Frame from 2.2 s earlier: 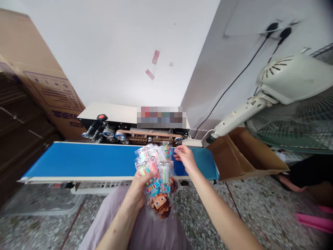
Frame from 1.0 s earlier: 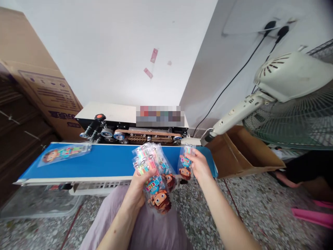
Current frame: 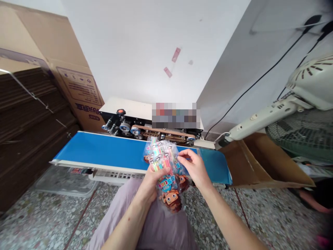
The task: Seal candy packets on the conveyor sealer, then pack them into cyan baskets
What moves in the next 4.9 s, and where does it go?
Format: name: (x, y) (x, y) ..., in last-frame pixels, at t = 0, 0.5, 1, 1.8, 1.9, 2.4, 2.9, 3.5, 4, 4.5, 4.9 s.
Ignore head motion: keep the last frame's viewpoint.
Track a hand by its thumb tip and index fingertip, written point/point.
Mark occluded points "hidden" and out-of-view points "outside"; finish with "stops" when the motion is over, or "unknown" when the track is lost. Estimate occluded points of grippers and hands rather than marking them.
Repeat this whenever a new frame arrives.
cartoon candy packet: hidden hidden (183, 169) (200, 163) (199, 162) (205, 162) (192, 153) (144, 150) (144, 150) (144, 150) hidden
cartoon candy packet: hidden hidden hidden hidden hidden hidden hidden hidden (181, 172) (202, 156) (203, 159)
left hand: (172, 168)/(171, 161) (172, 166)/(168, 159) (172, 169)/(167, 158) (173, 167)/(168, 157) (173, 167)/(167, 157) (173, 167)/(167, 156) (173, 167)/(167, 157) (171, 167)/(166, 159) stops
right hand: (179, 156)/(180, 156) (174, 169)/(178, 175) (182, 166)/(182, 161) (201, 156)/(202, 154) (201, 156)/(201, 154) (205, 153)/(205, 155) (190, 146)/(194, 146) (168, 178)/(173, 176) (184, 169)/(189, 171) (200, 157)/(200, 151) (201, 155)/(201, 152)

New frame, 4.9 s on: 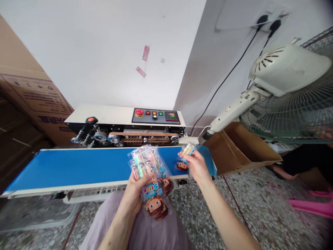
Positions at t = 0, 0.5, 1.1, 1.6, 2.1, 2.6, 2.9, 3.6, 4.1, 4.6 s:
cartoon candy packet: (185, 158) (187, 159) (185, 156) (152, 148) (152, 148) (152, 148) (152, 148) hidden hidden hidden
cartoon candy packet: hidden hidden hidden hidden hidden (171, 168) (175, 160) (182, 159) (181, 154) (142, 147)
right hand: (183, 154)/(184, 150) (184, 155)/(184, 151) (181, 151)/(184, 148) (169, 153)/(172, 155) (156, 181)/(161, 181) (172, 166)/(173, 160) (175, 160)/(175, 154) (181, 155)/(182, 152) (178, 151)/(180, 148) (159, 170)/(162, 171)

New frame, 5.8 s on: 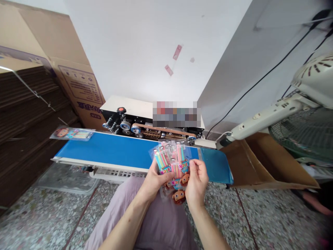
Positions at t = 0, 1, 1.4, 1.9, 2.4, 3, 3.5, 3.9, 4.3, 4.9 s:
bunch of candy packets: (168, 170) (168, 169) (169, 169) (168, 169) (169, 168) (161, 164) (163, 163) (165, 164) stops
cartoon candy packet: (183, 165) (203, 153) (202, 156) (200, 156) (177, 145) (177, 145) (177, 145) hidden hidden hidden
cartoon candy packet: hidden hidden hidden hidden hidden (180, 175) (186, 172) (202, 154) (203, 155) (195, 152)
left hand: (176, 172)/(168, 156) (174, 168)/(165, 155) (174, 168)/(164, 154) (175, 169)/(165, 154) (172, 168)/(165, 155) (168, 164)/(162, 155) stops
right hand: (192, 161)/(190, 163) (208, 150)/(208, 149) (208, 152)/(208, 151) (198, 150)/(203, 149) (190, 149)/(192, 148) (178, 171)/(183, 172) (187, 170)/(189, 169) (203, 153)/(202, 150) (203, 150)/(203, 149) (193, 145)/(197, 147)

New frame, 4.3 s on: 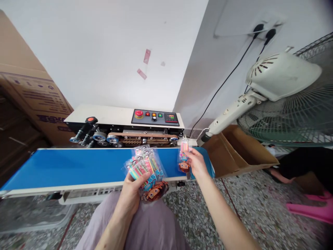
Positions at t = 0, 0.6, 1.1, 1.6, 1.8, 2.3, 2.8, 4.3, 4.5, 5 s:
bunch of candy packets: (147, 174) (146, 174) (147, 176) (147, 178) (149, 178) stops
cartoon candy packet: (184, 156) (177, 154) (140, 149) (140, 149) (140, 149) (140, 149) hidden hidden hidden hidden
cartoon candy packet: hidden hidden hidden hidden hidden (156, 181) (155, 182) (182, 163) (180, 163) (186, 157)
left hand: (151, 172)/(146, 166) (151, 172)/(146, 166) (151, 173)/(146, 165) (151, 173)/(147, 165) (152, 175)/(148, 165) (154, 178)/(150, 165) (150, 177)/(150, 166) (153, 173)/(149, 163) stops
right hand: (184, 150)/(185, 149) (175, 146)/(179, 147) (170, 156)/(169, 159) (155, 176)/(159, 177) (160, 173)/(162, 177) (163, 171)/(163, 175) (164, 173)/(158, 170) (180, 161)/(181, 157) (181, 158)/(183, 153) (182, 152)/(187, 149)

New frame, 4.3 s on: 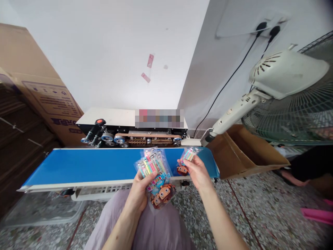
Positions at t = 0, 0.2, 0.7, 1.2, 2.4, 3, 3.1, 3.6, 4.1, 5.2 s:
bunch of candy packets: (155, 177) (155, 177) (156, 177) (155, 177) (156, 179) (156, 177) (156, 177) (156, 178) (157, 178) (198, 170)
cartoon candy packet: (185, 161) (184, 162) (189, 157) (159, 150) (159, 150) hidden hidden hidden hidden hidden
cartoon candy packet: hidden hidden hidden hidden (179, 161) (186, 162) (189, 161) (192, 159) (183, 154) (96, 161)
left hand: (158, 171)/(153, 162) (158, 172)/(153, 162) (158, 171)/(153, 162) (157, 172)/(154, 165) (160, 173)/(154, 165) (159, 172)/(154, 165) (160, 172)/(154, 166) (160, 172)/(155, 164) (161, 172)/(155, 165) (193, 169)/(185, 159)
right hand: (184, 160)/(184, 156) (185, 158)/(186, 153) (186, 151)/(190, 149) (175, 152)/(177, 151) (181, 160)/(181, 156) (188, 152)/(187, 150) (190, 152)/(188, 150) (189, 154)/(190, 148) (178, 148)/(185, 146) (194, 173)/(194, 162)

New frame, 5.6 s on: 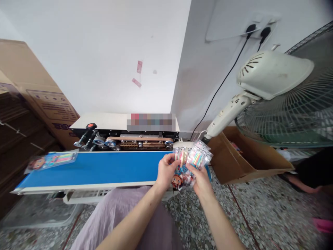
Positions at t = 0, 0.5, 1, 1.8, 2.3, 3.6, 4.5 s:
bunch of candy packets: (195, 162) (203, 157) (208, 157) (217, 159) (215, 161) (203, 155) (201, 154)
cartoon candy packet: (180, 167) (174, 158) (176, 150) (183, 162) (161, 158) (70, 152) hidden
cartoon candy packet: hidden (185, 158) (190, 161) (198, 162) (196, 165) (163, 158) (98, 157)
left hand: (181, 160)/(179, 158) (177, 150)/(174, 152) (179, 155)/(178, 153) (185, 153)/(184, 153) (159, 151)/(157, 150) (166, 153)/(161, 152) (184, 154)/(185, 156)
right hand: (186, 164)/(188, 157) (192, 157)/(196, 153) (196, 159)/(201, 155) (204, 162)/(209, 156) (203, 165)/(207, 160) (194, 155)/(198, 151) (190, 156)/(194, 152)

